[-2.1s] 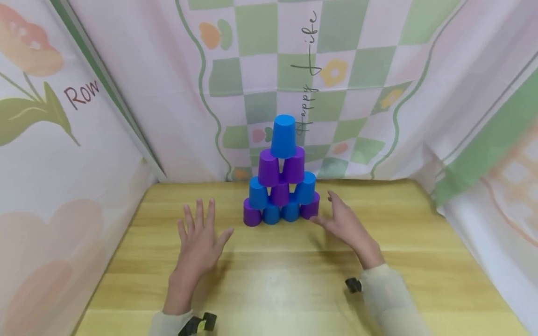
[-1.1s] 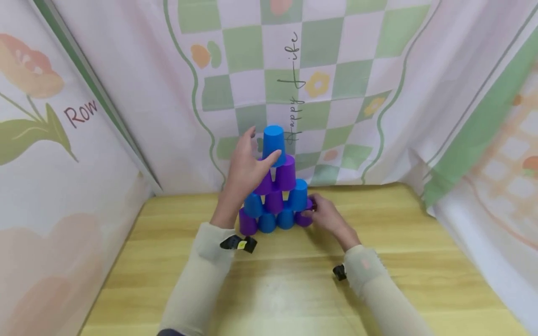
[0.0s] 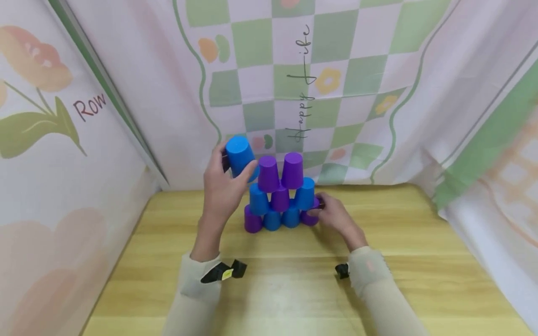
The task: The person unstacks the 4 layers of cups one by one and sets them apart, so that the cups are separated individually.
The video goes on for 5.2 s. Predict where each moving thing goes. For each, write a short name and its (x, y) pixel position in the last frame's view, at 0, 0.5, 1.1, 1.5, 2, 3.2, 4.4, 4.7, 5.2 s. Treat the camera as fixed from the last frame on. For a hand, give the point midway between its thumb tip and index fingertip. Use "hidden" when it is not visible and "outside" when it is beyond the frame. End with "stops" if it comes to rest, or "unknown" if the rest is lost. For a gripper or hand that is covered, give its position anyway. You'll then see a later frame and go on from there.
blue plastic cup: (242, 158) (201, 192) (183, 216) (167, 219) (167, 225) stops
left hand: (255, 151) (213, 187) (195, 212) (177, 215) (177, 221) (178, 226) (180, 198) (199, 196) (236, 185)

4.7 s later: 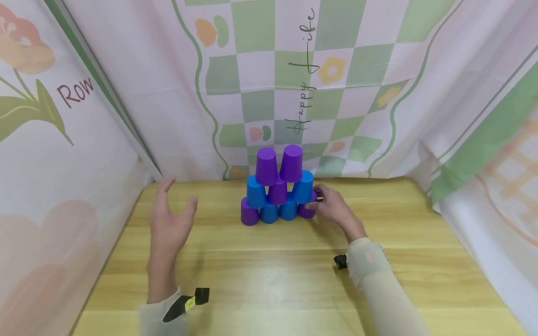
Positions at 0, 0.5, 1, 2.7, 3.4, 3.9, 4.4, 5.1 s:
purple plastic cup: (266, 166) (266, 166) (266, 166) (265, 165) (250, 165) (218, 181) (202, 201) (189, 211)
left hand: (196, 189) (234, 178) (260, 169) (282, 159) (264, 159) (230, 174) (214, 195) (201, 206)

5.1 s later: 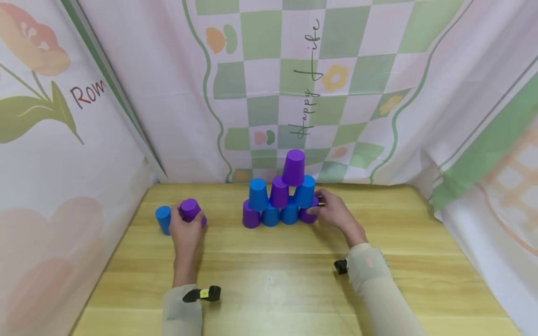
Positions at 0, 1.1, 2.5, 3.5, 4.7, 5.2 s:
left hand: (204, 208) (203, 213) (202, 202) (238, 182) (304, 163) (307, 161)

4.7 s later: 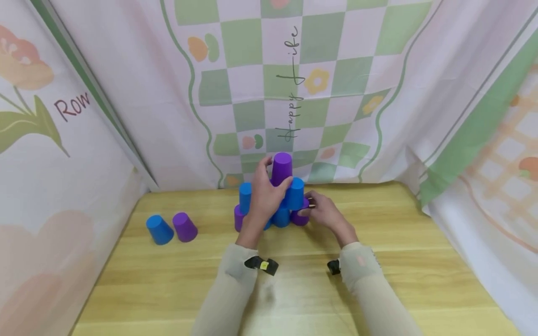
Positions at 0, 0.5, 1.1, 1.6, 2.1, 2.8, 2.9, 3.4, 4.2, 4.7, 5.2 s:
purple plastic cup: (282, 169) (282, 169) (281, 169) (273, 169) (264, 175) (229, 194) (225, 196) (205, 210) (207, 220) stops
left hand: (292, 166) (295, 163) (294, 163) (286, 163) (277, 170) (241, 187) (237, 191) (216, 205) (219, 216) stops

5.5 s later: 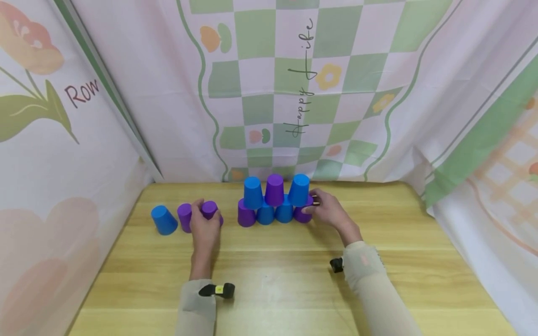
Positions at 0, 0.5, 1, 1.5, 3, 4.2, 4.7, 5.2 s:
left hand: (221, 205) (221, 206) (220, 204) (220, 193) (263, 186) (265, 187) unknown

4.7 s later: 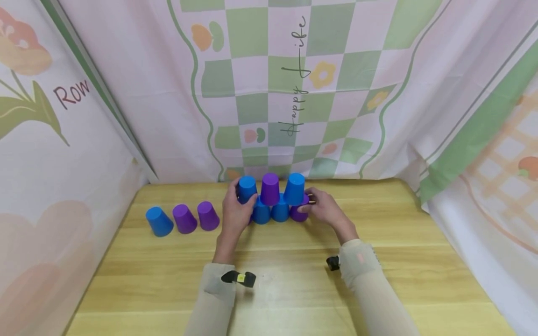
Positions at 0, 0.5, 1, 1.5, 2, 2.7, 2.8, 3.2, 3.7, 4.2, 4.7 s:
blue plastic cup: (246, 192) (245, 192) (239, 196) (235, 202) (225, 208) (212, 218) (207, 220) (187, 225) (168, 236) (165, 239) (165, 240)

